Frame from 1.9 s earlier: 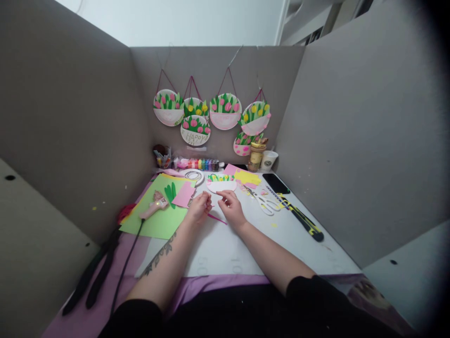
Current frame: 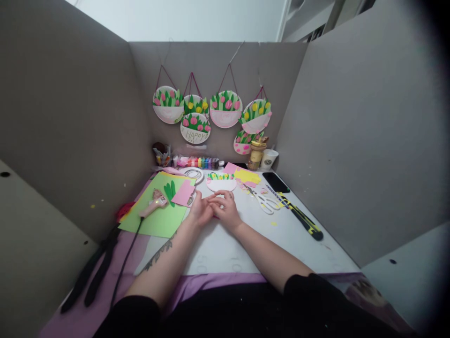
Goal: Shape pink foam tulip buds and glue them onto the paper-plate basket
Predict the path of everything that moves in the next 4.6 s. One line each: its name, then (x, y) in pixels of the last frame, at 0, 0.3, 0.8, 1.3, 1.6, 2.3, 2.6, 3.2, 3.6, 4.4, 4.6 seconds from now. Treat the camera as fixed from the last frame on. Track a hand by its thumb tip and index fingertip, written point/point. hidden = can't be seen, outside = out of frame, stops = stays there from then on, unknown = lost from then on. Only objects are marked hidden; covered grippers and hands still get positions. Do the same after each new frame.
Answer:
left hand: (198, 189)/(216, 192) (188, 191)/(210, 189) (183, 190)/(206, 187) (185, 190)/(208, 186) (186, 190)/(208, 186) (183, 190)/(206, 185) (184, 190)/(205, 185) (184, 190)/(205, 185) (190, 188)/(211, 188) (186, 190)/(206, 188) (186, 190)/(206, 187)
right hand: (211, 203)/(209, 202) (206, 210)/(199, 206) (198, 218)/(196, 201) (201, 213)/(199, 200) (200, 213)/(200, 198) (199, 214)/(198, 201) (199, 214)/(198, 200) (202, 212)/(198, 207) (206, 206)/(203, 207) (208, 209)/(199, 205) (208, 210)/(198, 208)

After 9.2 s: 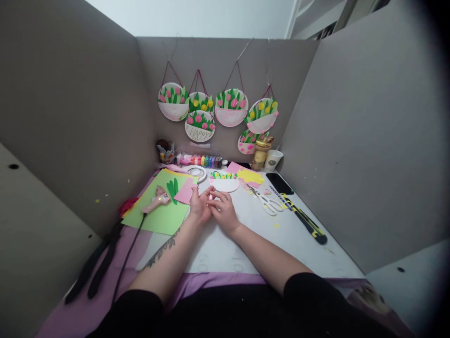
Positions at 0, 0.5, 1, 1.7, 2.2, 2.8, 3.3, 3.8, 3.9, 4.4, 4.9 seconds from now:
left hand: (193, 187)/(212, 186) (188, 187)/(204, 184) stops
right hand: (211, 203)/(206, 204) (213, 209)/(202, 202) (211, 211)/(200, 202) (211, 210)/(199, 202) (212, 208)/(201, 199) (211, 208)/(203, 204) (209, 209)/(201, 202) (210, 208)/(202, 203) (209, 209)/(202, 206) (206, 212)/(200, 206) (205, 212)/(200, 206)

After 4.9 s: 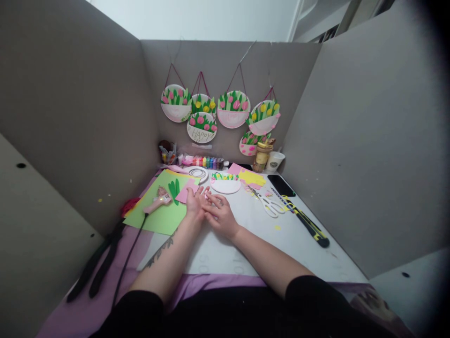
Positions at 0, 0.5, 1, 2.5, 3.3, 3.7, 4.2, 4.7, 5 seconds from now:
small pale pink foam tulip bud: (207, 195) (210, 196) hidden (217, 204) stops
left hand: (188, 188)/(203, 185) (194, 187)/(209, 186) (205, 188)/(206, 191) (216, 204)/(218, 205) (213, 203)/(218, 204) (213, 204)/(216, 205) (212, 203)/(214, 203) stops
right hand: (206, 213)/(201, 207) (208, 209)/(205, 208) (224, 200)/(223, 201) (219, 204)/(218, 204) (223, 202)/(221, 203) (222, 205)/(219, 205) stops

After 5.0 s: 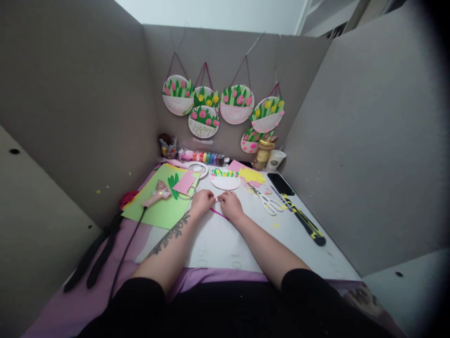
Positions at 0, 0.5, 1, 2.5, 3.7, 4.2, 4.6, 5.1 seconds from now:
small pale pink foam tulip bud: (216, 199) hidden hidden (214, 195) (208, 187) stops
left hand: (214, 198)/(214, 197) (221, 195)/(215, 178) (222, 195)/(220, 184) (210, 183)/(213, 185) (190, 183)/(207, 184) stops
right hand: (223, 200)/(216, 198) (223, 194)/(218, 190) (222, 193)/(219, 194) (219, 197)/(217, 198) (214, 205)/(203, 201) (213, 203)/(203, 200) (212, 205)/(203, 202) (210, 206)/(201, 199)

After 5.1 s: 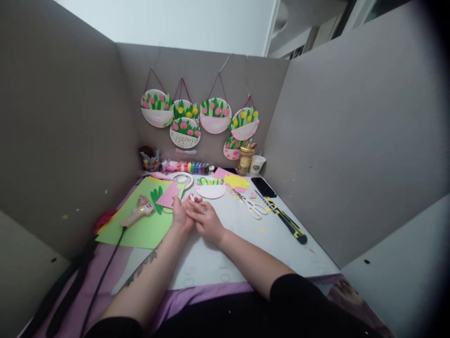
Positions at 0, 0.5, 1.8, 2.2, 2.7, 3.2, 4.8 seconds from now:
right hand: (195, 219)/(186, 213) (193, 220)/(187, 217) (190, 222)/(186, 213) (189, 223)/(185, 213) (185, 231)/(182, 216) (187, 226)/(184, 211) (185, 231)/(182, 218)

